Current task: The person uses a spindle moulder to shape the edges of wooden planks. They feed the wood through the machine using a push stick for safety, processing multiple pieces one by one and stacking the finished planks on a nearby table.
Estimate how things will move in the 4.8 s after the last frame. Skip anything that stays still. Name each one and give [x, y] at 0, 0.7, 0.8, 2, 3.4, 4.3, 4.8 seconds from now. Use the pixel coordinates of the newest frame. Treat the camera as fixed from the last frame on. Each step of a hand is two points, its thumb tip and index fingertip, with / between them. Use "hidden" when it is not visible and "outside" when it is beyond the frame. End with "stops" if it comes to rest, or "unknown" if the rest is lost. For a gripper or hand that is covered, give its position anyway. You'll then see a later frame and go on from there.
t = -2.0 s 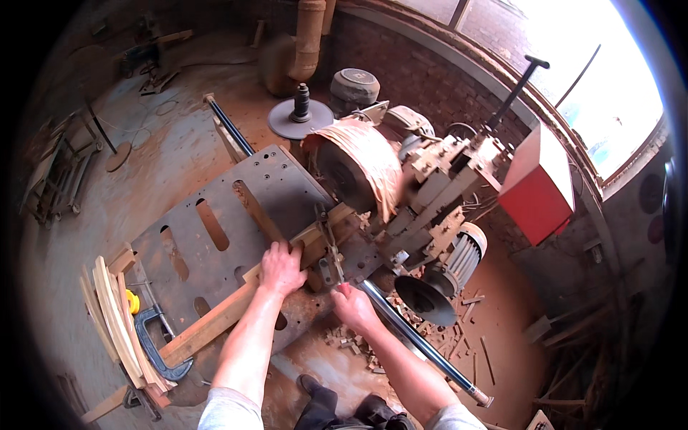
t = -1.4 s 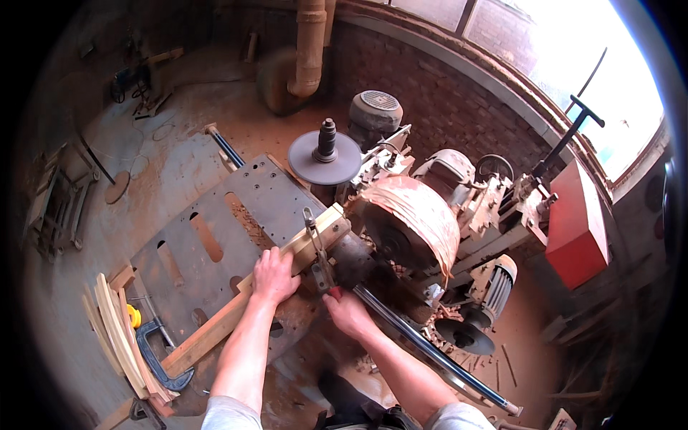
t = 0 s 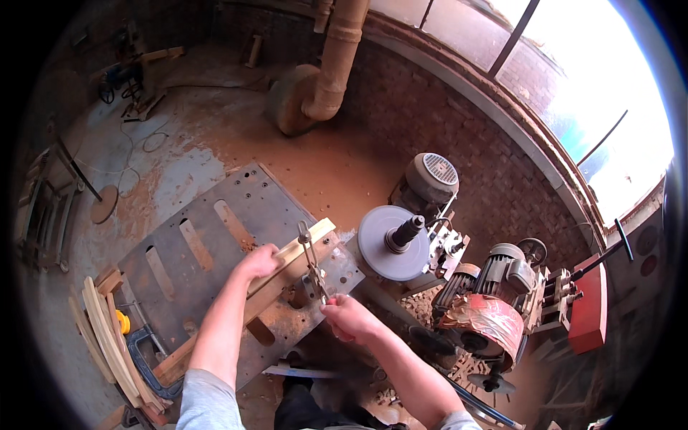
curved light wooden plank: [288, 256] [286, 389] [301, 414] outside outside hidden hidden
curved light wooden plank: [285, 250] [247, 358] [249, 381] outside hidden [503, 420] outside
slotted metal sliding table: [226, 274] [268, 331] [284, 342] outside hidden outside outside
red-handled toggle clamp: [314, 269] [372, 330] [392, 343] outside hidden outside outside
left hand: [281, 260]/[275, 251] [279, 414]/[272, 389] outside/[286, 417] outside outside/[516, 427] outside/[548, 426] outside
right hand: [323, 303]/[328, 310] [361, 341]/[368, 348] [375, 352]/[381, 358] outside outside outside outside/[545, 420]

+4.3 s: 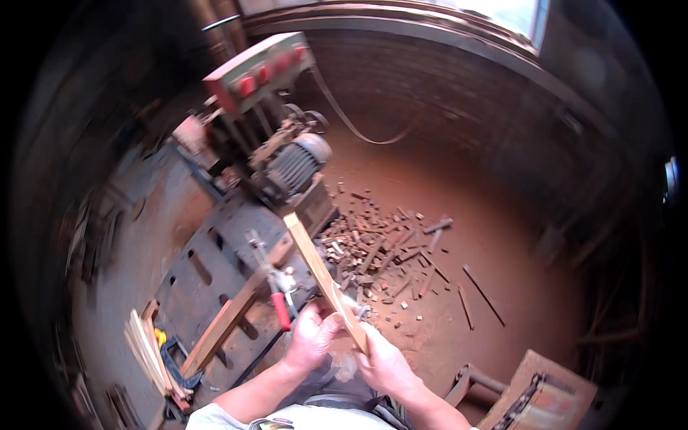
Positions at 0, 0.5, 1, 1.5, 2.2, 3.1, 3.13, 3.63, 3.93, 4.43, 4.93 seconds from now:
curved light wooden plank: [327, 284] [244, 302] [306, 265] [301, 271] [309, 270] stops
curved light wooden plank: hidden hidden hidden hidden [159, 337] [267, 253] [270, 252] [280, 260] [281, 260] [285, 256] [284, 255]
red-handled toggle clamp: [271, 279] [271, 279] [289, 266] [282, 261] [297, 251] [287, 257] [288, 257] [287, 256] [289, 255] [287, 258] [301, 262]
left hand: [344, 316]/[333, 295] [205, 315]/[200, 308] [268, 263]/[273, 261] [269, 268]/[275, 265] [170, 358]/[165, 360] [251, 269]/[252, 264] [254, 268]/[255, 263] [265, 265]/[271, 264] [268, 266]/[272, 265] [264, 269]/[269, 267] [290, 282]/[272, 260]
right hand: [355, 350]/[366, 324] [292, 291]/[297, 261] [302, 304]/[316, 290] [295, 301]/[308, 291] [319, 294]/[330, 275] [294, 301]/[307, 279] [294, 301]/[307, 279] [297, 301]/[310, 279] [297, 301]/[312, 279] [293, 302]/[306, 281] [308, 298]/[316, 290]

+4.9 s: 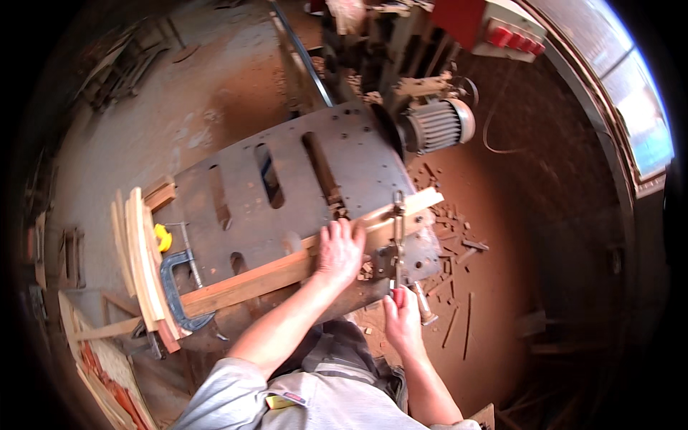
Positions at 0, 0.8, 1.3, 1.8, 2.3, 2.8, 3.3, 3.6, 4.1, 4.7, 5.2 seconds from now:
curved light wooden plank: [374, 227] [374, 227] [367, 222] [360, 204] [354, 195] [348, 182] [333, 167] [313, 147] [287, 124] [272, 101] [275, 100]
curved light wooden plank: [371, 219] [371, 219] [370, 214] [367, 205] [359, 201] [348, 191] [332, 176] [314, 150] [283, 117] [259, 90] [260, 85]
slotted metal sliding table: [296, 224] [296, 224] [296, 220] [291, 210] [287, 201] [280, 195] [269, 184] [250, 167] [232, 146] [213, 122] [204, 106]
red-handled toggle clamp: [398, 253] [398, 256] [388, 247] [380, 240] [385, 233] [378, 225] [368, 207] [342, 177] [305, 136] [279, 100] [253, 75]
left hand: [365, 257]/[355, 222] [369, 257]/[358, 223] [362, 253]/[355, 217] [357, 245]/[352, 212] [355, 240]/[350, 212] [348, 228]/[340, 204] [338, 213]/[327, 190] [320, 188]/[307, 165] [288, 148]/[274, 129] [262, 116]/[249, 101] [250, 91]/[248, 90]
right hand: [387, 296]/[396, 287] [428, 253]/[441, 239] [376, 297]/[382, 287] [371, 290]/[376, 276] [372, 282]/[376, 269] [368, 269]/[370, 269] [359, 252]/[362, 245] [340, 224]/[348, 224] [304, 177]/[308, 172] [277, 141]/[287, 133] [254, 109]/[262, 116]

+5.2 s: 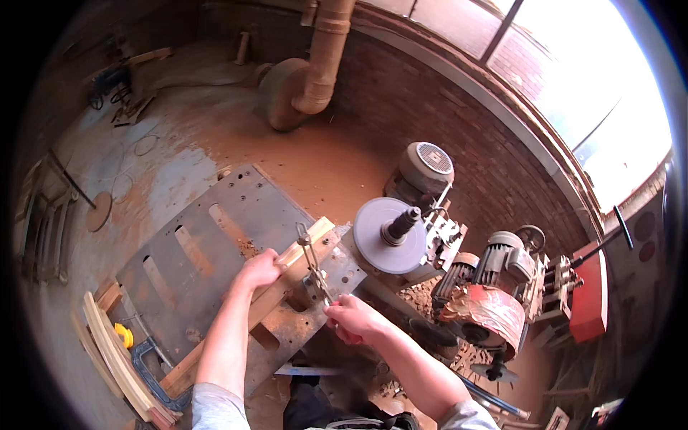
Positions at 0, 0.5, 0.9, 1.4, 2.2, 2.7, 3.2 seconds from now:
curved light wooden plank: [290, 258] [231, 286] [300, 415] outside outside [566, 412] [580, 409]
curved light wooden plank: [286, 253] [220, 284] [290, 420] outside outside [565, 409] [559, 403]
slotted metal sliding table: [226, 279] [257, 309] [302, 371] [410, 427] outside hidden hidden
red-handled toggle clamp: [315, 271] [338, 295] [397, 348] [475, 397] [533, 422] [575, 417] hidden
left hand: [282, 265]/[274, 260] [223, 301]/[220, 288] outside/[292, 420] outside outside [559, 422]/[558, 413] [553, 419]/[552, 412]
right hand: [321, 308]/[331, 315] [326, 311]/[334, 322] [374, 349]/[384, 362] [447, 397]/[453, 403] [523, 422]/[521, 423] [570, 417]/[568, 409] [583, 408]/[585, 407]

